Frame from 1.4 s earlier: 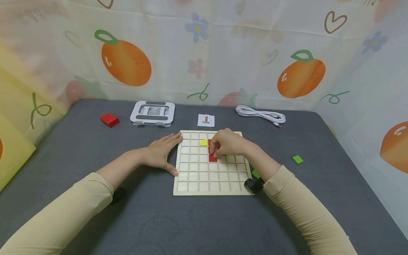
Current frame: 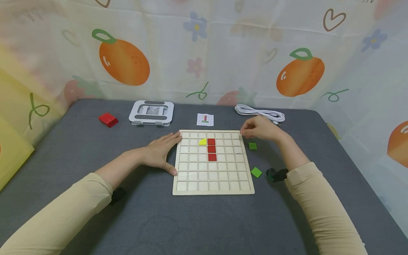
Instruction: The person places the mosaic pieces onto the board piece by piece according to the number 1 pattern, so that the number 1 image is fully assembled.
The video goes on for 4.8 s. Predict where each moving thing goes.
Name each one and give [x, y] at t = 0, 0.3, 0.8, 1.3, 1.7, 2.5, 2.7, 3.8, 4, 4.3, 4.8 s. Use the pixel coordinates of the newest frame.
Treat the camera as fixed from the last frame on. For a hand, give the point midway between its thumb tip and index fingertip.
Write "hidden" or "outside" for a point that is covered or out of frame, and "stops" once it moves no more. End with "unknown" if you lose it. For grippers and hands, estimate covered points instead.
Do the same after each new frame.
green square mosaic tile: [252, 146] [252, 146] [252, 146] [252, 146] [252, 146] [252, 146] [252, 146] [250, 143] [248, 140] [243, 138] [230, 139]
right hand: [237, 134] [243, 134] [246, 139] [246, 142] [248, 142] [247, 144] [247, 145] [245, 142] [243, 139] [239, 137] [225, 138]

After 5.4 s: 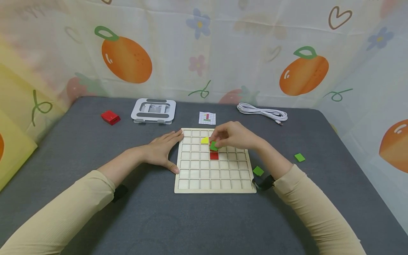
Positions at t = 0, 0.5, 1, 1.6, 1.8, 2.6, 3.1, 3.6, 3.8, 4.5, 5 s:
green square mosaic tile: [214, 146] [206, 158] [205, 161] stops
right hand: [210, 144] [202, 155] [201, 159] [200, 162] [200, 162] [200, 161] [208, 152] [224, 148] [233, 147] [249, 156] [254, 166]

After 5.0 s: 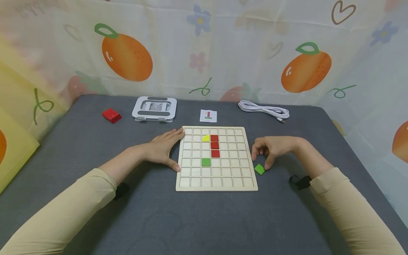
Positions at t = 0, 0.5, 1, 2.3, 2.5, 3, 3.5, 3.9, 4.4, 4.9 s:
green square mosaic tile: [259, 169] [259, 169] [259, 169] [258, 157] [257, 154] [254, 147] [242, 148] [234, 149] [220, 152] [216, 159]
right hand: [255, 164] [255, 167] [255, 167] [255, 156] [254, 153] [248, 146] [238, 147] [229, 148] [215, 150] [211, 156]

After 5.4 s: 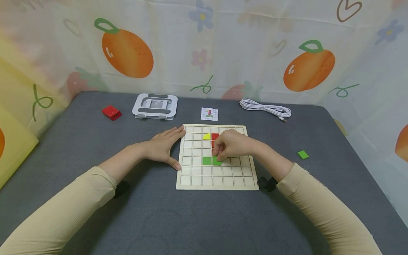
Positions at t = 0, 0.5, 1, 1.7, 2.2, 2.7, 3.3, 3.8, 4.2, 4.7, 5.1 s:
right hand: [213, 159] [213, 160] [213, 161] [221, 145] [240, 134] [263, 134] [294, 147] [298, 153] stops

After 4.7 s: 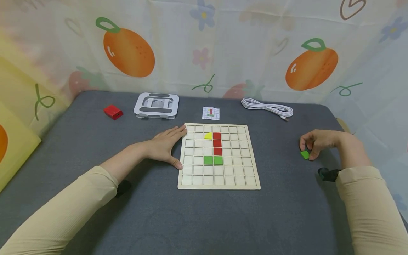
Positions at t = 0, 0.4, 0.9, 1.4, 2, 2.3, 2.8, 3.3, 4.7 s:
green square mosaic tile: [305, 154] [306, 153] [299, 145] [285, 139] [269, 138] [262, 138] [249, 142] [236, 149] hidden
right hand: [302, 155] [302, 154] [294, 147] [280, 139] [262, 138] [255, 138] [243, 141] [230, 147] unknown

